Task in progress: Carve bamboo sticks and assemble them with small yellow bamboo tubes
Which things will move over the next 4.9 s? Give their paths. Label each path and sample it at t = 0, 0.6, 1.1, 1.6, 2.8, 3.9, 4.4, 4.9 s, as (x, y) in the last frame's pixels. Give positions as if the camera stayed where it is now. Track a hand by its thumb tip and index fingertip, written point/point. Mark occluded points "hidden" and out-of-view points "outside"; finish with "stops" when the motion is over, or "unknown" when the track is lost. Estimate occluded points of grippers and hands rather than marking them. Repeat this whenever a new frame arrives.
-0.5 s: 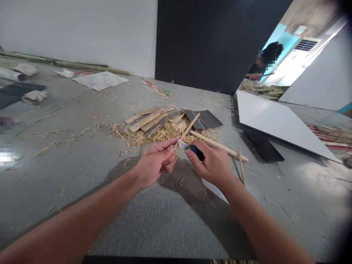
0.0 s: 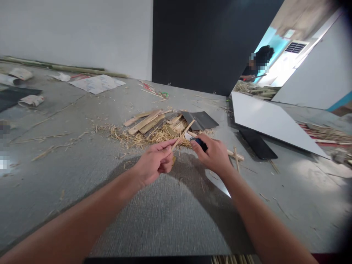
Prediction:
thin flat bamboo stick: (182, 136) (182, 131) (185, 133) (194, 149) (186, 133) (186, 142) (187, 133) (186, 135)
blue and black utility knife: (200, 143) (193, 151) (192, 156) (220, 132) (193, 155) (202, 147) (194, 153) (199, 149)
left hand: (174, 149)/(181, 142) (175, 149)/(181, 139) (178, 154)/(185, 143) (183, 163)/(192, 151) (178, 156)/(182, 141) (179, 158)/(188, 144) (178, 155)/(186, 143) (178, 154)/(186, 147)
right hand: (197, 139)/(200, 142) (187, 151)/(189, 149) (184, 158)/(188, 158) (211, 133)/(211, 139) (187, 158)/(189, 157) (193, 150)/(197, 152) (186, 155)/(190, 155) (193, 148)/(197, 149)

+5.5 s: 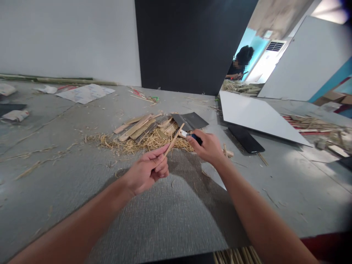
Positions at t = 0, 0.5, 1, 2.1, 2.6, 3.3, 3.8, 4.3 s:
thin flat bamboo stick: (174, 142) (171, 140) (176, 138) (174, 139) (171, 138) (178, 149) (173, 139) (173, 136)
blue and black utility knife: (195, 138) (198, 138) (187, 150) (187, 148) (181, 159) (198, 141) (185, 151) (182, 154)
left hand: (167, 156)/(175, 149) (166, 157)/(171, 143) (166, 157)/(173, 152) (172, 161)/(177, 158) (170, 161)/(171, 147) (175, 169)/(179, 155) (171, 162)/(175, 153) (167, 159)/(163, 171)
right hand: (187, 138)/(193, 143) (192, 138)/(195, 141) (179, 150)/(185, 150) (182, 151)/(182, 147) (176, 162)/(178, 160) (192, 141)/(196, 145) (181, 153)/(185, 153) (175, 157)/(181, 155)

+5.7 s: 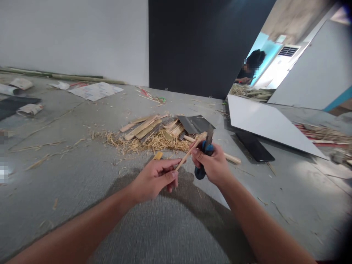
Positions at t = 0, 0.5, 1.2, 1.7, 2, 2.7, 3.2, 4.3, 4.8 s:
thin flat bamboo stick: (188, 153) (188, 149) (178, 135) (178, 138) (179, 137) (187, 150) (178, 140) (182, 149) (183, 148)
blue and black utility knife: (205, 153) (204, 152) (185, 159) (184, 162) (185, 160) (214, 138) (202, 146) (197, 151) (199, 151)
left hand: (180, 171)/(187, 170) (178, 169)/(185, 169) (171, 157)/(179, 147) (170, 158)/(176, 145) (170, 157)/(177, 146) (176, 166)/(185, 158) (176, 163)/(175, 147) (178, 171)/(182, 153) (176, 170)/(182, 153)
right hand: (191, 148)/(191, 151) (190, 147)/(188, 141) (179, 162)/(182, 161) (177, 166)/(182, 163) (177, 163)/(183, 161) (204, 139)/(206, 144) (195, 147)/(197, 147) (191, 152)/(194, 154) (191, 152)/(196, 155)

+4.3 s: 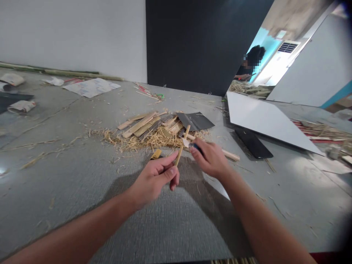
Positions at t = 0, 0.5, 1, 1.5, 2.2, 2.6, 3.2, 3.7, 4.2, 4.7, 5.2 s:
thin flat bamboo stick: (182, 147) (183, 146) (185, 150) (187, 153) (174, 142) (174, 144) (168, 145) (173, 145) (173, 144) (173, 147) (168, 145)
blue and black utility knife: (196, 148) (198, 148) (224, 134) (203, 151) (181, 161) (182, 160) (202, 140) (183, 156) (182, 157) (213, 135) (194, 146)
left hand: (178, 168)/(182, 151) (176, 167)/(181, 150) (181, 171)/(183, 153) (181, 170)/(185, 174) (177, 160)/(176, 146) (176, 159)/(175, 159) (175, 157)/(158, 169) (175, 156)/(171, 165) (173, 156)/(161, 168) (172, 155)/(168, 169) (169, 154)/(177, 156)
right hand: (191, 149)/(194, 152) (191, 149)/(196, 152) (219, 128)/(218, 137) (187, 148)/(189, 152) (175, 165)/(179, 161) (176, 163)/(183, 159) (194, 140)/(200, 144) (177, 158)/(185, 157) (175, 160)/(185, 158) (207, 133)/(210, 140) (187, 147)/(193, 149)

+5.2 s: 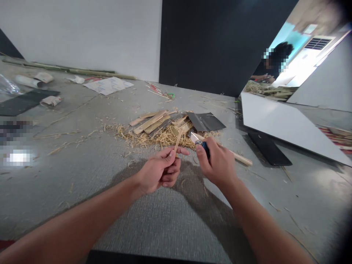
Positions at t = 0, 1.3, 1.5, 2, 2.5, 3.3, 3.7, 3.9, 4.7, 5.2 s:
thin flat bamboo stick: (178, 143) (179, 145) (177, 148) (177, 148) (172, 149) (176, 150) (171, 149) (169, 148) (173, 153) (173, 154)
blue and black utility knife: (204, 147) (222, 137) (197, 149) (190, 156) (188, 153) (190, 156) (189, 154) (198, 146) (189, 156) (190, 156)
left hand: (178, 152)/(186, 154) (180, 151)/(166, 166) (179, 153)/(176, 165) (181, 153)/(175, 166) (180, 149)/(163, 166) (181, 153)/(172, 165) (180, 150)/(164, 165) (178, 148)/(164, 166) (180, 153)/(174, 164) (185, 153)/(183, 159)
right hand: (197, 147)/(202, 149) (211, 135)/(215, 142) (192, 150)/(197, 149) (182, 158)/(190, 157) (184, 152)/(193, 154) (182, 158)/(191, 157) (182, 154)/(191, 155) (188, 147)/(196, 151) (182, 157)/(190, 156) (182, 158)/(190, 156)

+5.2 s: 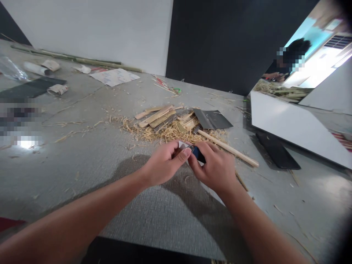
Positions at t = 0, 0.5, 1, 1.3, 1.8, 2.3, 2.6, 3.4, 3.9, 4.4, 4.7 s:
thin flat bamboo stick: (179, 150) (181, 150) (179, 148) (182, 145) (177, 144) (183, 144) (181, 146) (183, 144) (184, 146) (185, 146) (179, 164)
blue and black utility knife: (196, 153) (196, 155) (200, 152) (196, 153) (198, 151) (195, 153) (196, 154) (197, 153) (197, 154) (213, 146) (214, 152)
left hand: (192, 149)/(189, 154) (191, 151)/(194, 151) (190, 149)/(183, 161) (191, 151)/(193, 154) (187, 146)/(179, 158) (190, 150)/(192, 147) (189, 150)/(188, 155) (191, 151)/(192, 145) (191, 151)/(192, 151) (193, 150)/(191, 160) (188, 148)/(200, 146)
right hand: (188, 154)/(195, 153) (188, 157)/(194, 154) (191, 153)/(199, 152) (189, 156)/(195, 153) (191, 150)/(198, 152) (187, 155)/(192, 152) (188, 154)/(195, 154) (189, 155)/(194, 155) (189, 155)/(195, 153) (200, 144)/(201, 145) (199, 146)/(200, 151)

